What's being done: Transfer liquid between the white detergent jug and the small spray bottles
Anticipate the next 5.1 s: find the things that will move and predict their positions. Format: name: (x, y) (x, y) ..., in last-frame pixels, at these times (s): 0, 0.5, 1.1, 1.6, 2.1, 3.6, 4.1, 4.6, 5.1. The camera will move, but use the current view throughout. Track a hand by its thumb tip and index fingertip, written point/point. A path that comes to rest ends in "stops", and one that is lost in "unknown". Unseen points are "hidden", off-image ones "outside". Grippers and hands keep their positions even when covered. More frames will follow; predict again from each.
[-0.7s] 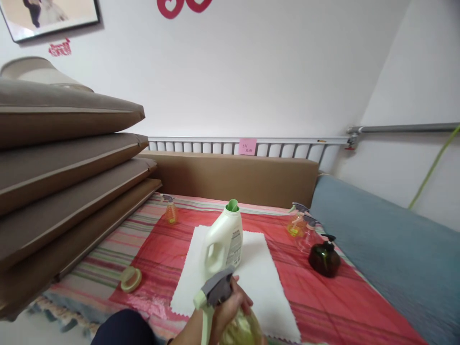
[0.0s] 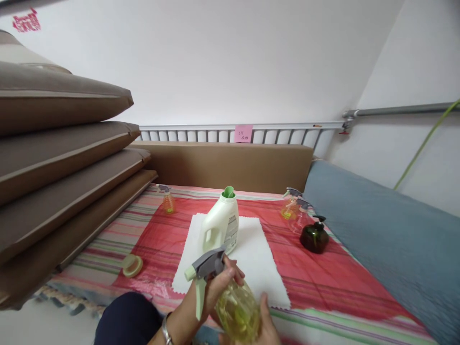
white detergent jug: (221, 224) (221, 224) (221, 224) (221, 224) (221, 224) (221, 224) (226, 226) (222, 246) (233, 249)
round yellow spray bottle: (237, 310) (237, 315) (236, 319) (236, 317) (238, 317) hidden hidden (307, 269) (311, 224)
gray and pale green spray head: (206, 265) (208, 263) (207, 269) (203, 262) (207, 262) (185, 240) (200, 234) (189, 244) (203, 244)
left hand: (234, 267)/(238, 283) (232, 269)/(237, 285) (233, 280)/(240, 296) (229, 268)/(234, 292) (229, 263)/(232, 272) (199, 232)/(199, 224) (212, 231)/(207, 218) (205, 246)/(205, 230) (218, 253)/(219, 233)
right hand: (259, 298)/(231, 292) (257, 304)/(227, 300) (256, 310)/(233, 292) (255, 304)/(230, 296) (253, 296)/(231, 294) unknown

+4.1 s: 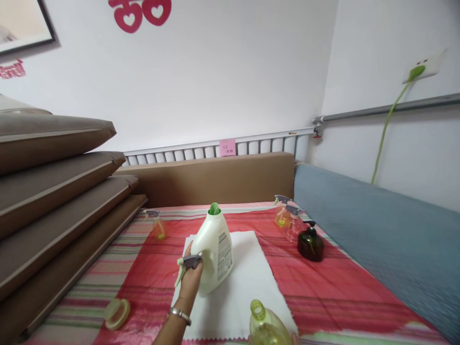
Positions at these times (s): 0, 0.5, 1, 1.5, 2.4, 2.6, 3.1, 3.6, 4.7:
white detergent jug: (213, 250) (209, 275) (221, 278) (225, 277) (226, 275) (226, 276) (223, 275) (217, 275) (201, 272)
round yellow spray bottle: hidden (301, 288) (296, 236) (294, 233) (288, 222) (282, 219) (255, 221) (257, 219) (257, 319)
gray and pale green spray head: (190, 263) (178, 276) (192, 274) (197, 270) (199, 270) (199, 271) (196, 272) (191, 274) (162, 273)
left hand: (202, 257)/(197, 242) (195, 276)/(194, 256) (209, 283)/(209, 258) (210, 280)/(212, 254) (211, 281)/(213, 255) (211, 282)/(213, 255) (206, 285)/(210, 256) (200, 285)/(204, 255) (181, 272)/(180, 254)

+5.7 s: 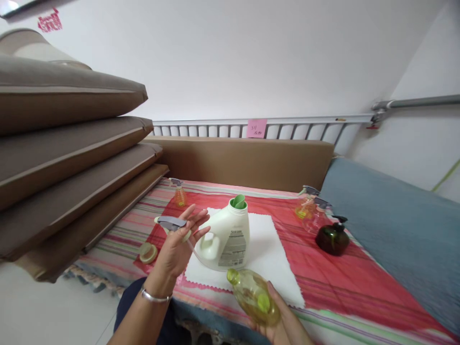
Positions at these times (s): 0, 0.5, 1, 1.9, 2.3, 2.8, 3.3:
round yellow spray bottle: (254, 296) (241, 288) (237, 285) (244, 284) (246, 282) (241, 289) (236, 280)
gray and pale green spray head: (171, 223) (199, 242) (195, 238) (199, 237) (201, 238) (206, 236) (198, 237)
left hand: (190, 221)/(194, 207) (223, 242)/(225, 229) (215, 234)/(222, 232) (211, 229)/(226, 231) (215, 229)/(229, 232) (223, 235)/(228, 252) (217, 233)/(221, 250)
right hand: (265, 281)/(251, 277) (254, 271)/(236, 271) (251, 288)/(237, 273) (253, 289)/(249, 268) (249, 292)/(257, 267) (259, 283)/(232, 296) (252, 292)/(241, 269)

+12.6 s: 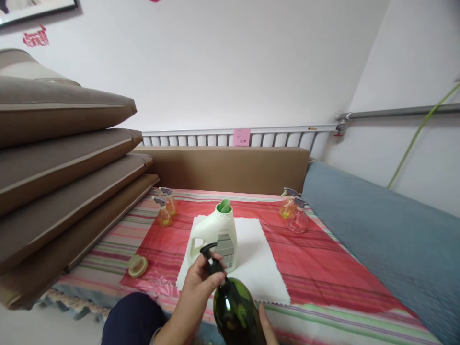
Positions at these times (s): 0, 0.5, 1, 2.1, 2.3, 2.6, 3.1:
white detergent jug: (216, 236) (216, 236) (219, 240) (233, 234) stops
dark green bottle: (238, 312) (268, 288) (288, 271) (296, 213) (297, 211) (299, 208) (296, 207)
black pump head: (210, 252) (176, 243) (200, 239) (219, 231) stops
left hand: (223, 270)/(219, 258) (186, 241)/(185, 233) (200, 240)/(205, 227) (213, 232)/(221, 218) stops

